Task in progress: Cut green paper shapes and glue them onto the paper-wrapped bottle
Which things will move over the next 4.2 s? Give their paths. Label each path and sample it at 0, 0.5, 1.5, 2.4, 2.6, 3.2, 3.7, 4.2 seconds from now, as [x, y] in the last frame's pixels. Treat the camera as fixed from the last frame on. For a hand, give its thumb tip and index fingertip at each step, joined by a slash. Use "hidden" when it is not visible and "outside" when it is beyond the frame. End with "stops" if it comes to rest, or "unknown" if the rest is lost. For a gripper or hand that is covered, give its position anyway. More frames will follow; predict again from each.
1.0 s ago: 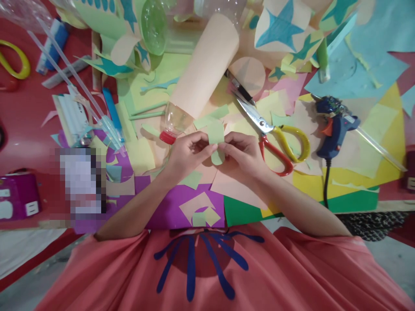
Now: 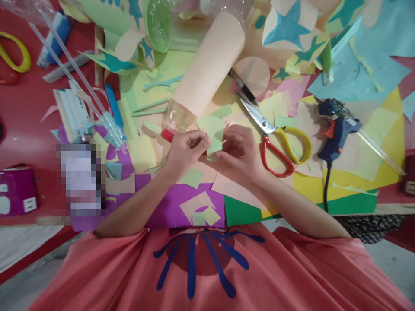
left hand: [214, 140]/[205, 152] [213, 149]/[215, 152] [224, 145]/[216, 153] [224, 140]/[210, 153] [220, 142]/[206, 154] [217, 144]/[203, 156] [222, 146]/[210, 153] [228, 145]/[218, 149]
right hand: [209, 155]/[217, 140] [217, 144]/[221, 148] [227, 135]/[227, 146] [212, 146]/[222, 154] [215, 145]/[223, 151] [217, 144]/[228, 154] [216, 144]/[221, 150] [222, 143]/[220, 145]

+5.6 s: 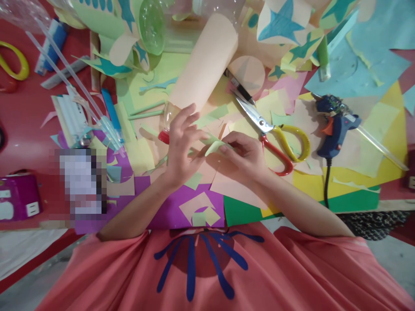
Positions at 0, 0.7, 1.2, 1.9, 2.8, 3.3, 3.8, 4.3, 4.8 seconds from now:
rounded light green paper cutout: [215, 146] [228, 147] [232, 142] [230, 144] [215, 140] [218, 132] [217, 131] [217, 134] [217, 135]
left hand: [219, 155]/[209, 138] [217, 157]/[236, 136] [222, 159]/[234, 130] [224, 162]/[233, 134] [217, 151]/[222, 145] [222, 150]/[208, 151] [221, 148]/[210, 150] [220, 145]/[211, 149] [222, 144]/[208, 150]
right hand: [215, 146]/[218, 151] [227, 140]/[227, 145] [224, 139]/[228, 141] [223, 144]/[226, 143] [220, 151]/[215, 158] unknown

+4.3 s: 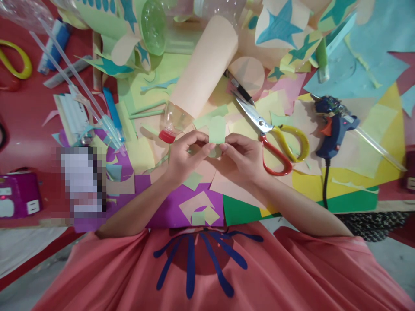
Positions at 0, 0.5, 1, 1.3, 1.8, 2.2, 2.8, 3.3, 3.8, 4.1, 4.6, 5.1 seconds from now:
rounded light green paper cutout: [217, 134] [217, 134] [217, 137] [215, 139] [214, 140] [214, 138] [214, 141] [215, 141] [215, 142] [215, 143] [215, 144] [215, 146]
left hand: [220, 145]/[211, 149] [221, 143]/[207, 150] [218, 143]/[207, 151] [215, 140]/[203, 151] [222, 143]/[203, 151] [220, 143]/[205, 146] [220, 150]/[223, 142] [217, 148]/[225, 143] [221, 150]/[225, 146] [221, 149]/[221, 148] [219, 148]/[220, 149] [223, 149]/[219, 150]

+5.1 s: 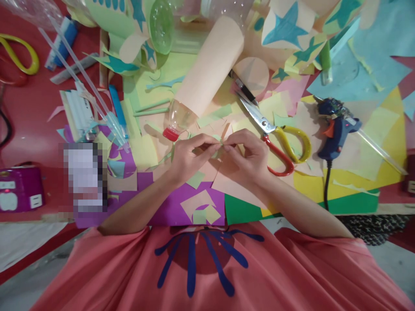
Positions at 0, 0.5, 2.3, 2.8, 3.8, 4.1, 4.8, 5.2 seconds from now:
rounded light green paper cutout: [219, 144] [221, 145] [143, 81] stops
peach paper-wrapped bottle with red cap: [207, 75] [207, 75] [204, 137] [206, 140] [209, 146] stops
blue hot glue gun: [338, 127] [338, 127] [360, 128] [344, 111] [276, 110] [286, 109] [270, 114] [284, 113]
left hand: [226, 147]/[222, 149] [218, 144]/[218, 148] [209, 176]/[223, 156] [211, 172]/[218, 137] [217, 185]/[222, 145] [216, 183]/[223, 144] [217, 183]/[222, 146] [216, 181]/[224, 143]
right hand: [224, 145]/[222, 151] [224, 145]/[221, 143] [340, 133]/[339, 146] [312, 134]/[301, 138] [259, 132]/[261, 138] [265, 133]/[266, 141] [245, 136]/[253, 141] [263, 137]/[268, 143]

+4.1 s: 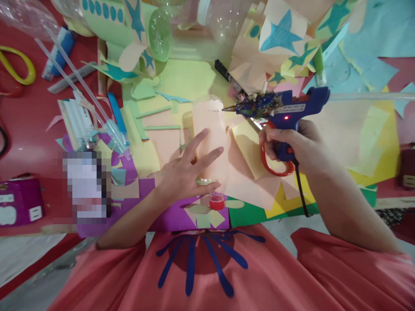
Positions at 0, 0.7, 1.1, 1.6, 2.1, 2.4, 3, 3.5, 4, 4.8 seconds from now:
blue hot glue gun: [285, 113] [270, 117] [284, 117] [291, 118] [344, 128] stops
left hand: [219, 186]/[224, 148] [220, 186]/[223, 150] [219, 184]/[225, 147] [218, 184]/[221, 148] [216, 185]/[221, 145] [216, 182]/[219, 145] [216, 183]/[219, 145] [217, 187]/[219, 144] [216, 190]/[218, 142] [159, 97]/[134, 87]
right hand: [265, 135]/[267, 143] [246, 138]/[254, 144] [264, 139]/[268, 146] [270, 137]/[276, 142] [341, 114]/[346, 140] [329, 112]/[334, 126] [218, 125]/[212, 98] [220, 124]/[213, 98] [224, 141]/[218, 124] [220, 160]/[210, 156]

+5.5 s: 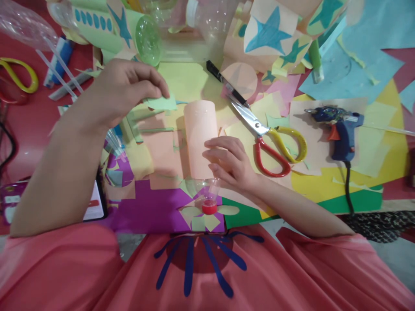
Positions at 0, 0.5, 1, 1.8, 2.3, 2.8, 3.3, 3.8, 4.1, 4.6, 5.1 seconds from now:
rounded light green paper cutout: [161, 103] [194, 104] [197, 104] [199, 107] [201, 108] [197, 108] [196, 109] [195, 108] [193, 108] [194, 110] [196, 110]
left hand: [176, 82]/[168, 97] [217, 69]/[196, 101] [217, 71]/[197, 103] [211, 76]/[201, 108] [201, 117]/[197, 83] [196, 130]/[196, 117] [194, 134]/[201, 123] [194, 135]/[197, 124] [196, 140]/[184, 117] [197, 142]/[184, 112] [197, 140]/[185, 112]
right hand: [211, 164]/[201, 158] [212, 163]/[199, 158] [212, 163]/[202, 159] [211, 163]/[202, 159] [208, 165]/[203, 150] [207, 166]/[206, 142] [206, 167]/[203, 143] [200, 121]/[190, 100] [191, 118]/[181, 96] [196, 118]/[190, 90] [217, 128]/[204, 118]

